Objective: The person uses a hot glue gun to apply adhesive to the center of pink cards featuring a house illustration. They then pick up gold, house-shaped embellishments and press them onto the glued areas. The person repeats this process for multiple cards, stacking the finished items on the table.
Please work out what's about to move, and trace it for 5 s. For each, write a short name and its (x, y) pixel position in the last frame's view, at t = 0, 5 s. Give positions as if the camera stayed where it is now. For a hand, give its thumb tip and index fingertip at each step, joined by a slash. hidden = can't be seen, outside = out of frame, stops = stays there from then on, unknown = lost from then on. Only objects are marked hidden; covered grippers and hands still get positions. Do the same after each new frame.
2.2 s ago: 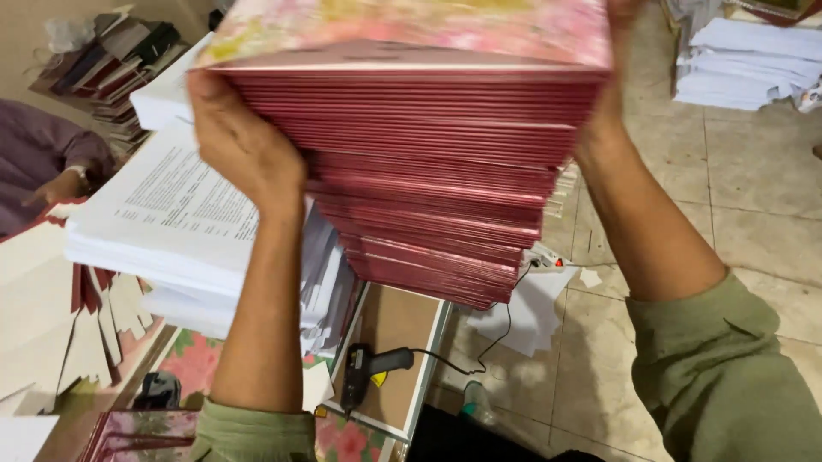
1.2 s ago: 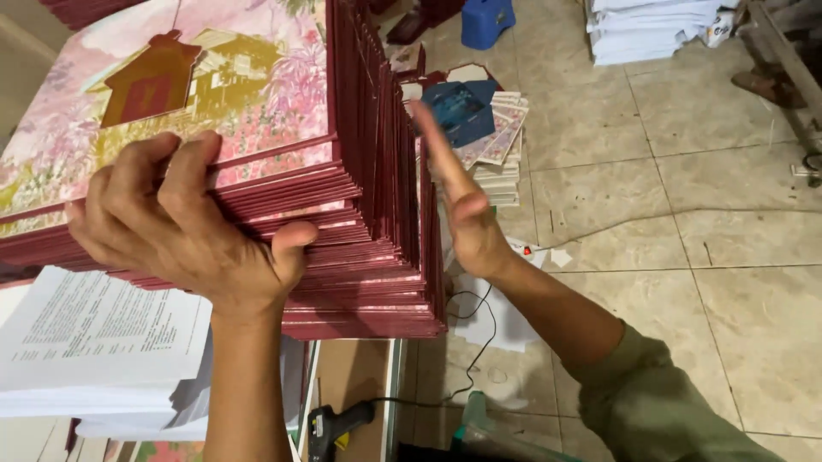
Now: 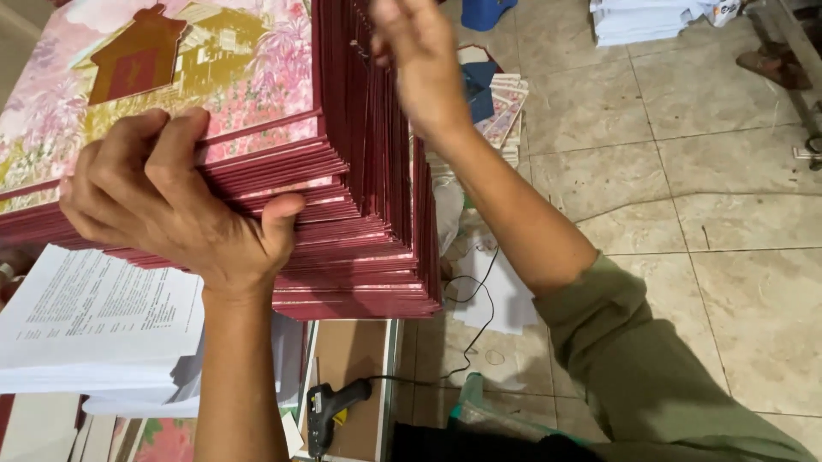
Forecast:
left hand: (294, 214)/(194, 118) outside

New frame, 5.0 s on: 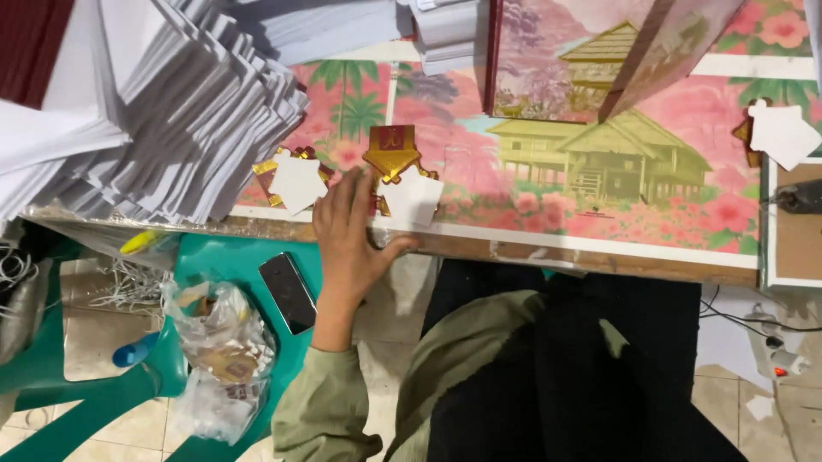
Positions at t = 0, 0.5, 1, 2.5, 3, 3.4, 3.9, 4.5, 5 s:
black hot glue gun: (801, 198) (801, 198) (801, 198) (801, 198) (801, 198) (801, 198) (651, 200) (614, 177) (619, 174)
pink card with house illustration: (597, 54) (597, 54) (597, 54) (579, 247) (565, 218) (589, 200) stops
gold house-shaped embellishment: (411, 199) (401, 206) (408, 138) stops
left hand: (420, 240)/(369, 171) (388, 221)/(398, 202) (379, 156)/(360, 116) (516, 258)/(503, 210) (564, 302)/(552, 237) (566, 267)/(579, 248) (581, 263)/(594, 251) (585, 260)/(597, 248) (588, 271)/(595, 252)

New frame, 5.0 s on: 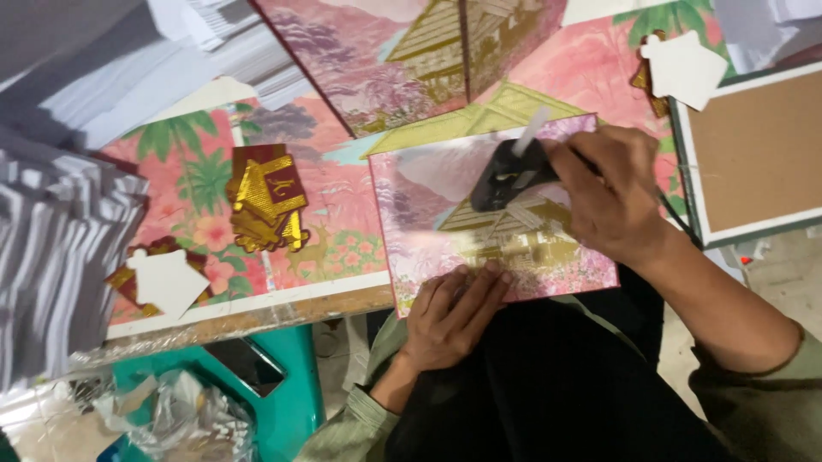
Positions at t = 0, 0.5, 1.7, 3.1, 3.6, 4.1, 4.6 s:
black hot glue gun: (516, 171) (728, 117) (770, 125) stops
pink card with house illustration: (424, 58) (424, 58) (424, 58) (424, 58) (465, 26) (503, 210) (498, 217)
gold house-shaped embellishment: (272, 186) (264, 190) (494, 222) (497, 225) (495, 232) hidden hidden
left hand: (507, 298)/(508, 276) (296, 189)/(224, 190) (484, 292)/(456, 228) (479, 300)/(485, 236) (467, 286)/(455, 232) (490, 347)/(468, 287) (486, 311)/(498, 285)
right hand: (534, 196)/(554, 147) (745, 152)/(739, 147) (512, 208)/(517, 202) (514, 208)/(506, 203) outside (615, 200)/(620, 193) (737, 169)/(798, 154)

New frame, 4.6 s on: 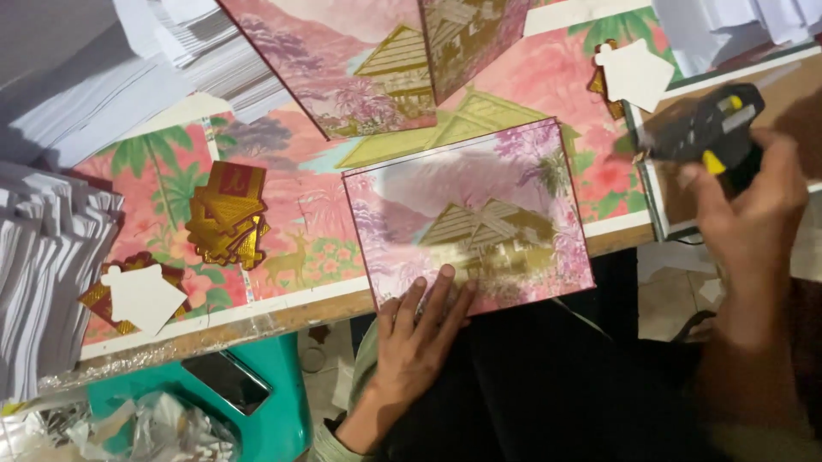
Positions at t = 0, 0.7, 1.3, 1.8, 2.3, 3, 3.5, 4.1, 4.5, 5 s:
black hot glue gun: (709, 128) (480, 181) (514, 151) (701, 129) (704, 125) (736, 119) stops
pink card with house illustration: (392, 62) (392, 62) (392, 62) (392, 62) (392, 62) (392, 62) (392, 62) (392, 62) (392, 62) outside
gold house-shaped embellishment: (231, 195) (231, 195) (231, 195) (270, 209) (272, 199) (504, 170) (475, 217) (466, 232) (469, 229) (473, 230)
left hand: (461, 310)/(471, 283) (462, 308)/(467, 286) (452, 307)/(439, 283) (263, 233)/(284, 176) (295, 208)/(212, 193) (494, 233)/(445, 154) (460, 293)/(425, 213) (463, 288)/(459, 238) (487, 311)/(475, 238) (495, 312)/(473, 238)
right hand: (687, 165)/(739, 149) (519, 186)/(515, 162) (547, 161)/(561, 143) (700, 153)/(685, 119) (709, 148)/(700, 145) (525, 156)/(517, 148) (500, 205)/(502, 188) (483, 223)/(481, 212) (485, 214)/(477, 208) outside

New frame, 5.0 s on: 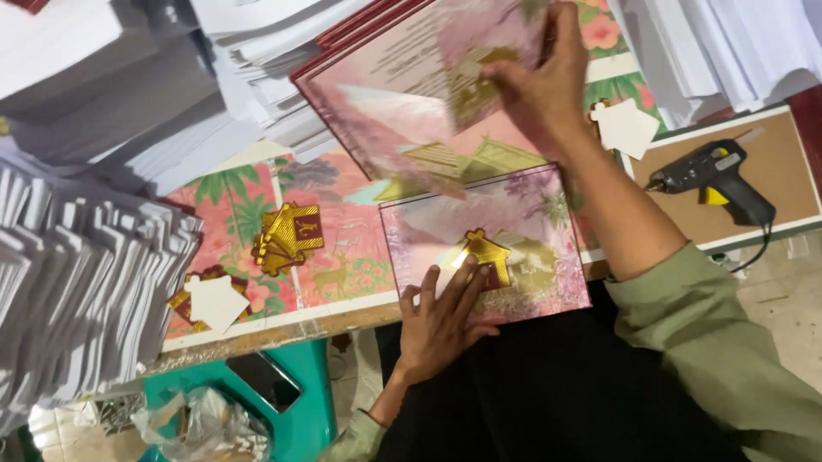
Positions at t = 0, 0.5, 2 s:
black hot glue gun: (713, 173) (713, 173) (501, 214)
pink card with house illustration: (430, 96) (473, 229) (472, 246)
left hand: (502, 330)/(484, 268) (478, 343)/(464, 307) (485, 322)/(482, 298)
right hand: (478, 76)/(526, 21) (569, 212)/(567, 206) (523, 217)/(527, 201)

